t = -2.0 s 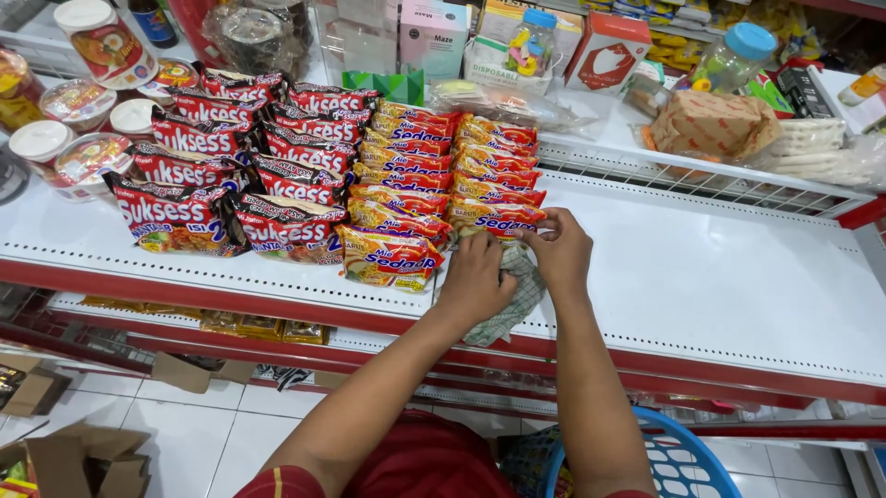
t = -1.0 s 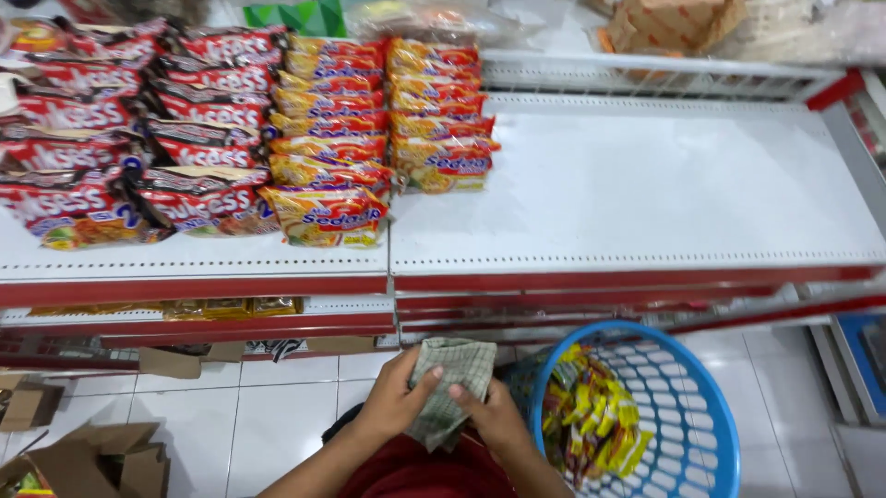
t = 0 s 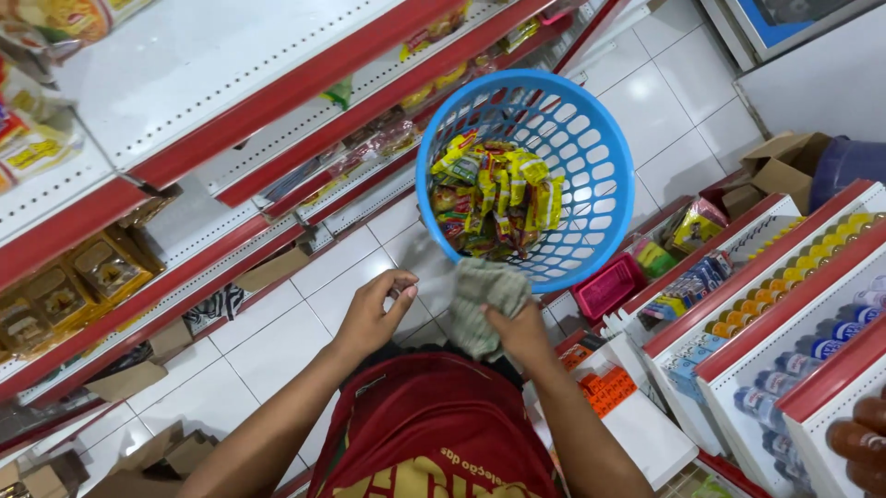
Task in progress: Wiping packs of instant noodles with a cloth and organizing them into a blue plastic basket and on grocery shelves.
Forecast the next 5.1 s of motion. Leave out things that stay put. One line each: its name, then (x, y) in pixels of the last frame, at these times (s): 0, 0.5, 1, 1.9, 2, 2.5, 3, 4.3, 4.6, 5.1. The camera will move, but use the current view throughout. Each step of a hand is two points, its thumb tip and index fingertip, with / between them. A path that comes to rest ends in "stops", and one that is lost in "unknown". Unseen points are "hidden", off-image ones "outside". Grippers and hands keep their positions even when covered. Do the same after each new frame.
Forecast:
green checked cloth: (486, 304) (589, 194) (594, 199) (590, 206) (588, 208) (637, 173) (599, 186) (452, 223) (445, 265) (480, 323)
orange Mie Sedaap noodle pack: hidden hidden hidden (494, 243) (500, 236) (579, 203) (549, 231) (465, 278) (485, 298) (384, 287)
left hand: (416, 292)/(414, 280) (524, 241)/(523, 226) (534, 227)/(519, 220) (488, 246)/(484, 239) (497, 241)/(496, 230) (561, 209)/(567, 193) (519, 210)/(555, 201) (441, 262)/(432, 248) (440, 291)/(438, 259) (349, 293)/(357, 266)
right hand: (484, 308)/(484, 293) (612, 207)/(609, 179) (615, 218)/(609, 184) (610, 221)/(604, 192) (609, 222)/(603, 193) (640, 178)/(620, 166) (602, 204)/(587, 168) (461, 241)/(425, 203) (465, 294)/(422, 271) (472, 353)/(467, 316)

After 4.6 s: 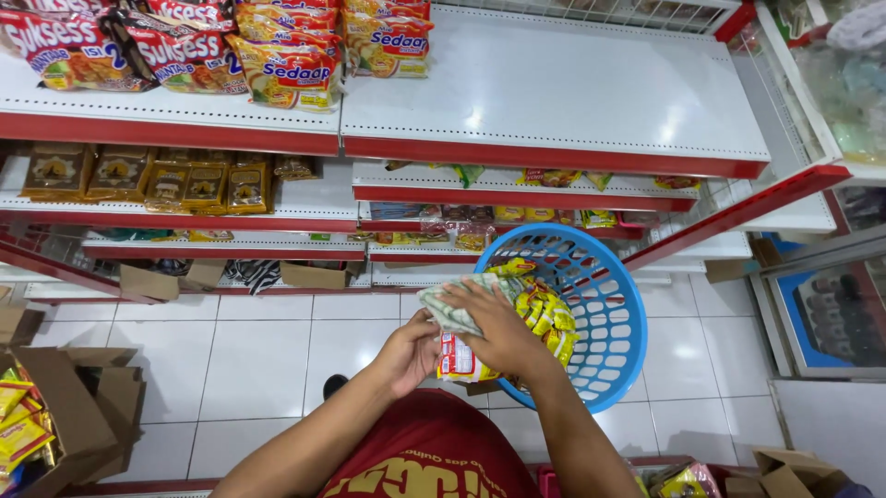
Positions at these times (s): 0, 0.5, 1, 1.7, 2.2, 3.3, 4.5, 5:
green checked cloth: (454, 303) (450, 359) (401, 350) (436, 144) (431, 120) (431, 130) (383, 282) (476, 379)
orange Mie Sedaap noodle pack: (464, 354) (402, 302) (378, 313) (422, 103) (403, 66) (397, 76) stops
left hand: (436, 325)/(450, 306) (375, 287)/(392, 277) (348, 280)/(371, 309) (381, 111)/(380, 108) (407, 111)/(359, 72) (324, 119)/(317, 107) (377, 259)/(389, 254) (461, 345)/(462, 336)
right hand: (453, 333)/(437, 296) (430, 375)/(444, 348) (382, 327)/(385, 291) (420, 112)/(439, 94) (410, 85)/(442, 62) (419, 98)/(443, 88) (392, 275)/(396, 266) (470, 382)/(480, 371)

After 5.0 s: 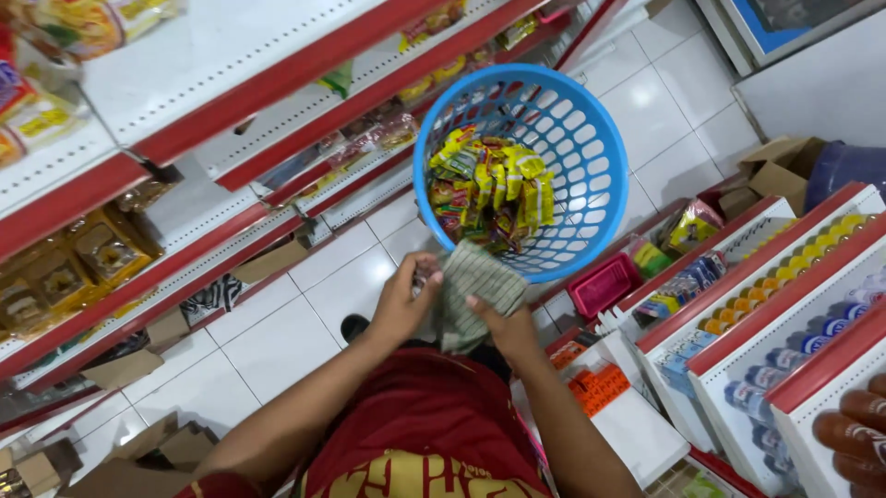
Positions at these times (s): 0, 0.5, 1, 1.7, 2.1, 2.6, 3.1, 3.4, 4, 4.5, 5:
green checked cloth: (475, 293) (579, 187) (555, 205) (592, 172) (607, 208) (538, 220) (516, 293) (509, 229) (413, 286) (456, 320) (377, 321)
orange Mie Sedaap noodle pack: hidden hidden hidden (581, 193) (548, 208) (507, 265) (420, 235) (421, 277) (379, 275) (363, 283) (334, 294)
left hand: (441, 276)/(436, 264) (510, 232)/(501, 221) (528, 242)/(512, 239) (593, 200)/(557, 188) (547, 193)/(550, 185) (501, 224)/(539, 211) (390, 238)/(414, 217) (381, 272)/(409, 249) (364, 270)/(403, 247) (299, 294)/(341, 267) (277, 326)/(267, 298)
right hand: (471, 300)/(474, 281) (589, 201)/(588, 181) (570, 214)/(568, 207) (595, 180)/(589, 178) (607, 214)/(591, 197) (537, 239)/(538, 192) (533, 265)/(519, 261) (515, 213)/(507, 200) (446, 326)/(395, 307) (440, 335)/(455, 305) (373, 312)/(355, 285)

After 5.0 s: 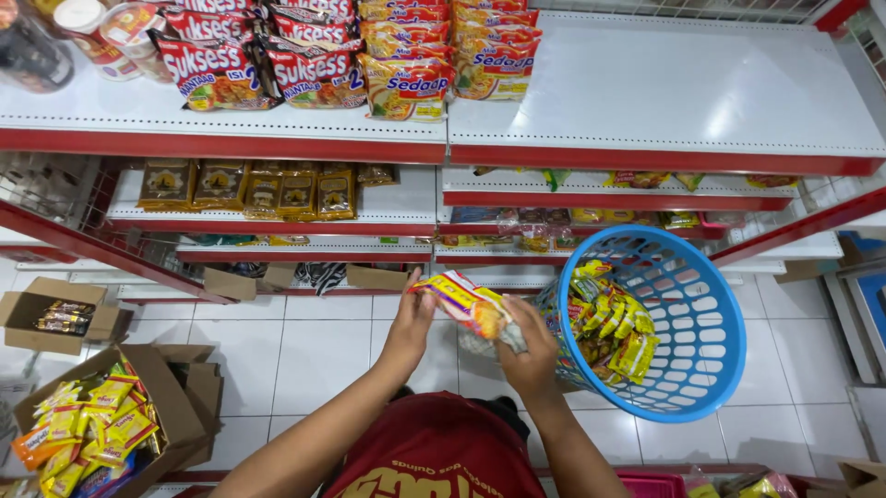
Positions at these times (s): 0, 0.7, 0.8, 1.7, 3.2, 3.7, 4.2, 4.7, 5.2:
green checked cloth: (496, 339) (532, 156) (529, 148) (535, 138) (659, 362) (651, 371) (677, 371) (621, 333) (562, 258)
orange Mie Sedaap noodle pack: (465, 304) (507, 113) (502, 105) (505, 92) stops
yellow Indomie noodle pack: hidden hidden hidden hidden hidden (624, 333) (658, 327) (580, 317) (518, 301)
left hand: (429, 295)/(424, 275) (501, 146)/(472, 121) (502, 140)/(472, 113) (516, 131)/(510, 97) (618, 336)/(615, 323) (634, 333)/(615, 318) (649, 313)/(633, 303) (595, 337)/(583, 301) (501, 247)/(548, 277)
right hand: (493, 332)/(502, 303) (526, 130)/(544, 113) (520, 123)/(538, 113) (529, 116)/(556, 103) (665, 360)/(679, 359) (655, 372)/(656, 370) (691, 368)/(673, 365) (642, 332)/(633, 325) (563, 267)/(578, 232)

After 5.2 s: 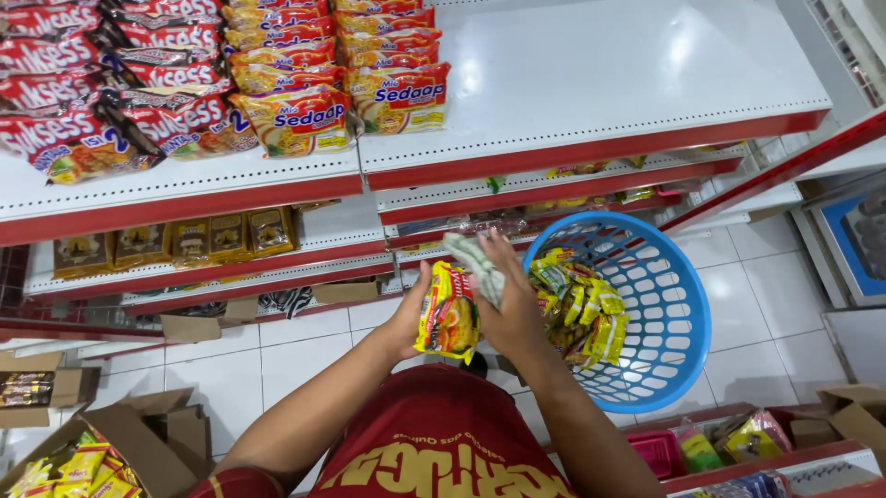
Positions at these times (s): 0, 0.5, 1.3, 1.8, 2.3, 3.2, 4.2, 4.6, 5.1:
green checked cloth: (475, 268) (450, 306) (460, 257) (451, 318) (458, 317) (550, 231) (516, 13) (524, 10) (555, 144)
yellow Indomie noodle pack: (448, 313) (436, 259) (476, 318) (429, 284) (431, 280) (533, 176) outside outside outside
left hand: (422, 261)/(478, 282) (402, 235)/(453, 243) (450, 274)/(466, 268) (401, 265)/(415, 261) (405, 265)/(419, 264) (448, 182)/(455, 177) (520, 135)/(524, 128) (517, 134)/(521, 127) (523, 156)/(516, 148)
right hand: (478, 277)/(487, 239) (440, 337)/(436, 297) (459, 274)/(448, 243) (464, 355)/(442, 333) (441, 313)/(450, 262) (547, 196)/(554, 171) outside outside (559, 69)/(548, 97)

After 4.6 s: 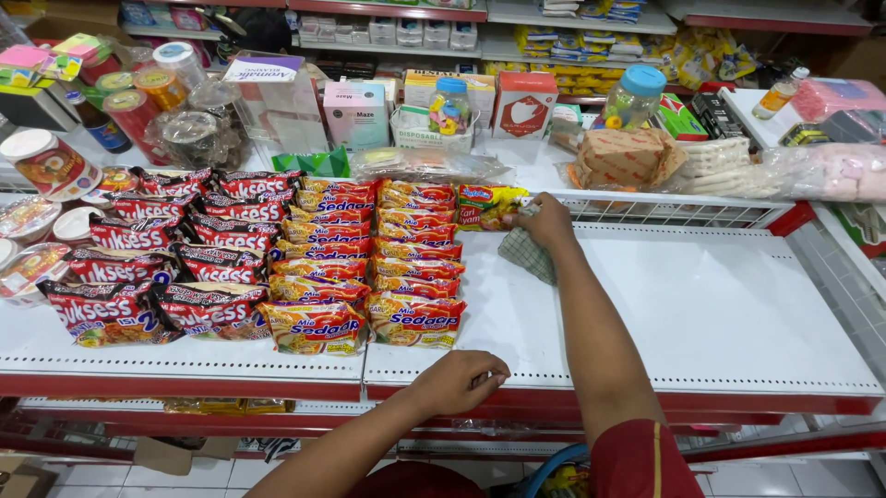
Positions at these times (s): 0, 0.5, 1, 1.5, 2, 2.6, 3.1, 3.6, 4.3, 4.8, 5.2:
green checked cloth: (527, 250) (544, 384) outside outside outside outside outside outside outside outside outside
yellow Indomie noodle pack: (490, 208) (495, 229) (495, 229) hidden hidden hidden hidden hidden hidden hidden hidden
left hand: (500, 382)/(505, 374) (502, 409)/(498, 393) outside outside outside outside outside outside outside outside outside
right hand: (506, 224)/(526, 209) (550, 317)/(542, 333) outside outside outside outside outside outside outside outside outside

